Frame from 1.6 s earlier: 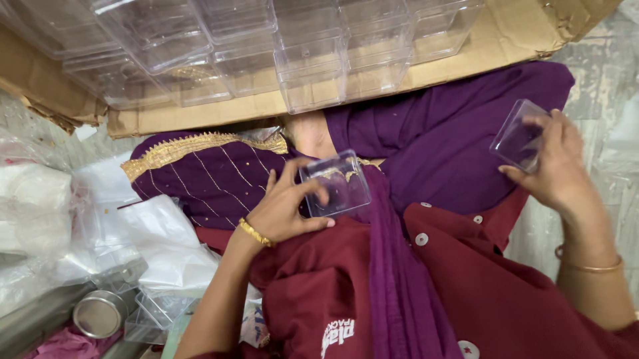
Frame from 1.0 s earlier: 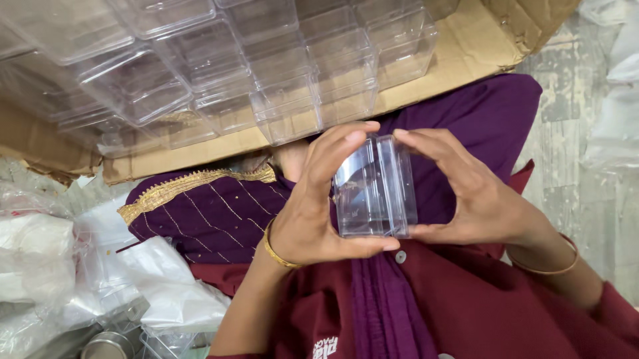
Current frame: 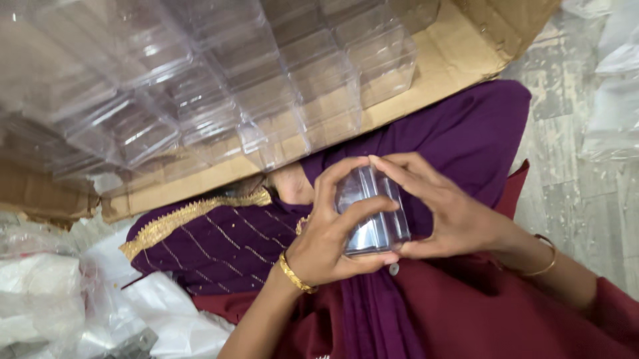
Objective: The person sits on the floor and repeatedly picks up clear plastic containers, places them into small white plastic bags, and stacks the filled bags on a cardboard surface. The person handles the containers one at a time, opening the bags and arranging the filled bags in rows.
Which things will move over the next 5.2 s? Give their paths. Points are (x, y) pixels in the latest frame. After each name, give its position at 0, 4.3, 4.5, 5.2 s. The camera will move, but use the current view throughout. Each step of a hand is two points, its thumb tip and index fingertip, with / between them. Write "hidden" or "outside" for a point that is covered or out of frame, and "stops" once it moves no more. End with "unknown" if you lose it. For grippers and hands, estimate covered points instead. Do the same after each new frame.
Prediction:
clear plastic container: hidden hidden (489, 63) (460, 116)

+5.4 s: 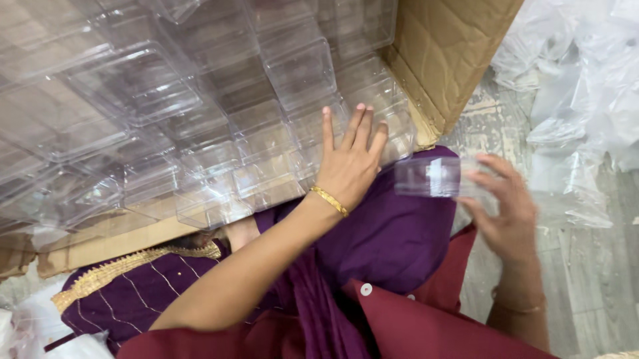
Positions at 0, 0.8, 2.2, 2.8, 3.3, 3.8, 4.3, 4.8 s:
clear plastic container: (433, 177) (353, 216) (320, 256) (318, 264) (304, 280) (311, 283) (310, 288) (271, 208)
left hand: (379, 167)/(382, 123) (338, 236)/(312, 204) (297, 244)/(316, 209) (301, 254)/(317, 223) (315, 339)/(295, 254) (324, 323)/(341, 293) (319, 324)/(319, 291) (217, 220)/(208, 200)
right hand: (456, 195)/(472, 170) (359, 273)/(361, 185) (339, 306)/(332, 207) (336, 321)/(326, 219) (334, 325)/(314, 215) (340, 330)/(315, 229) (335, 344)/(309, 239) (261, 257)/(281, 175)

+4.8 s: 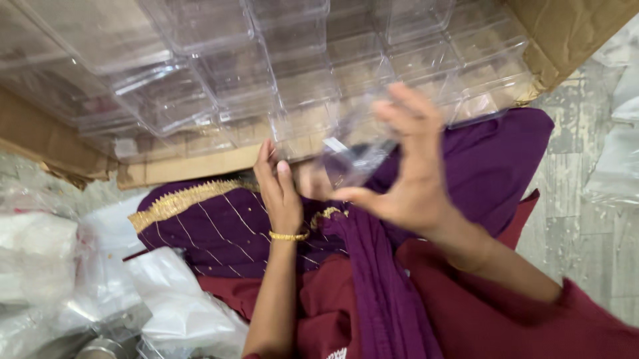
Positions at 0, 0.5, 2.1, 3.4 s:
clear plastic container: (359, 148) (264, 137) hidden hidden
left hand: (274, 164)/(262, 145) (245, 171)/(227, 150) (331, 75)/(321, 6) outside
right hand: (337, 199)/(382, 110) (257, 176)/(249, 129) outside (476, 23)/outside

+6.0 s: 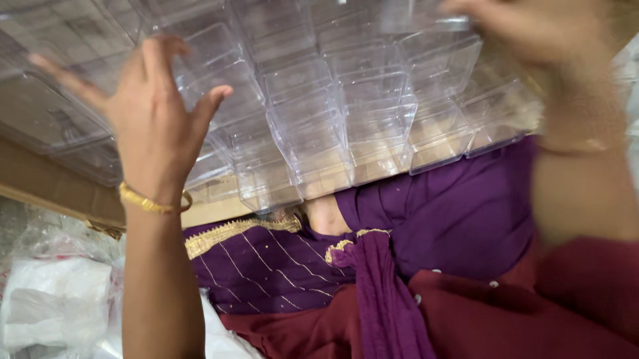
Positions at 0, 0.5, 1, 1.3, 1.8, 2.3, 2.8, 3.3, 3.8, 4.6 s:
clear plastic container: (268, 186) (268, 186) (268, 186) (268, 186) (268, 186) (256, 240) (324, 254) (327, 269) (334, 276) (327, 258)
clear plastic container: hidden (448, 79) (464, 88) stops
left hand: (232, 92)/(165, 36) (269, 156)/(244, 116) (152, 153)/(110, 140) (192, 161)/(165, 155) (202, 169)/(177, 167) (227, 234)/(206, 209) (283, 241)/(301, 224) (298, 236)/(326, 211) (303, 240)/(336, 220) (309, 263)/(290, 202)

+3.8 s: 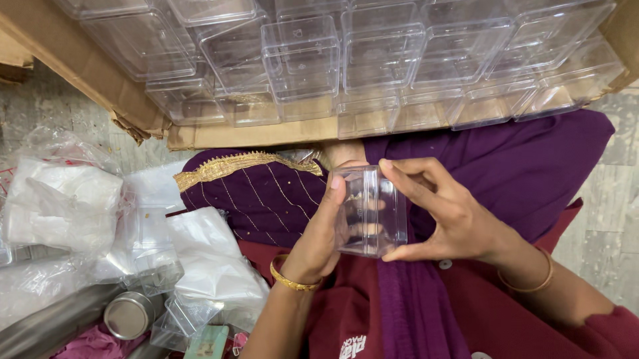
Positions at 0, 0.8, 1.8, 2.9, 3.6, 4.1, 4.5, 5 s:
clear plastic container: (369, 211) (369, 189) (369, 215) (384, 216) (362, 210) (362, 221) (362, 216) (373, 226)
left hand: (335, 178)/(366, 167) (345, 195)/(325, 138) (322, 184)/(354, 163) (349, 185)/(379, 171) (308, 180)/(318, 146) (329, 183)/(346, 171) (330, 182)/(347, 164) (343, 186)/(359, 182)
right hand: (390, 264)/(385, 167) (388, 207)/(383, 131) (400, 259)/(414, 158) (399, 274)/(411, 167) (373, 225)/(348, 151) (359, 200)/(336, 173) (364, 192)/(341, 176) (363, 214)/(342, 178)

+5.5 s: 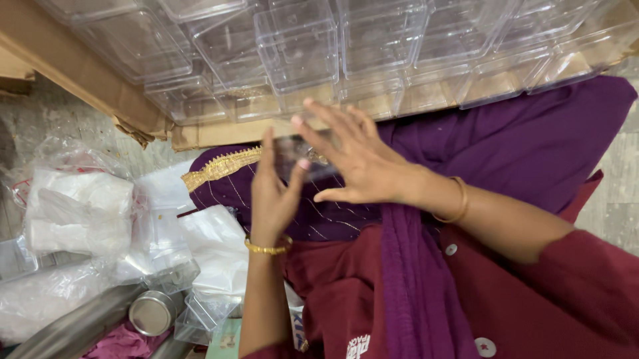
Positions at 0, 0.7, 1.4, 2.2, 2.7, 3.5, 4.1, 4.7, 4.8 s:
clear plastic container: (303, 160) (308, 110) stops
bunch of white plastic bags: (218, 254) (218, 254) (218, 254) (218, 254) (218, 254) (245, 243) (406, 145) (343, 208) (341, 211)
left hand: (307, 161)/(269, 127) (300, 127)/(272, 98) (117, 228)/(49, 221) (166, 206)/(144, 201) (130, 223)/(123, 222) (242, 194)/(235, 190) (254, 155)/(319, 154) (327, 174)/(332, 172) (326, 168)/(332, 175)
right hand: (318, 197)/(298, 115) (492, 77)/(547, 5) (551, 97)/(601, 36) (594, 113)/(627, 63) (566, 120)/(583, 80) (334, 177)/(323, 166) (393, 187)/(381, 158) (353, 182)/(351, 141) (363, 169)/(362, 128)

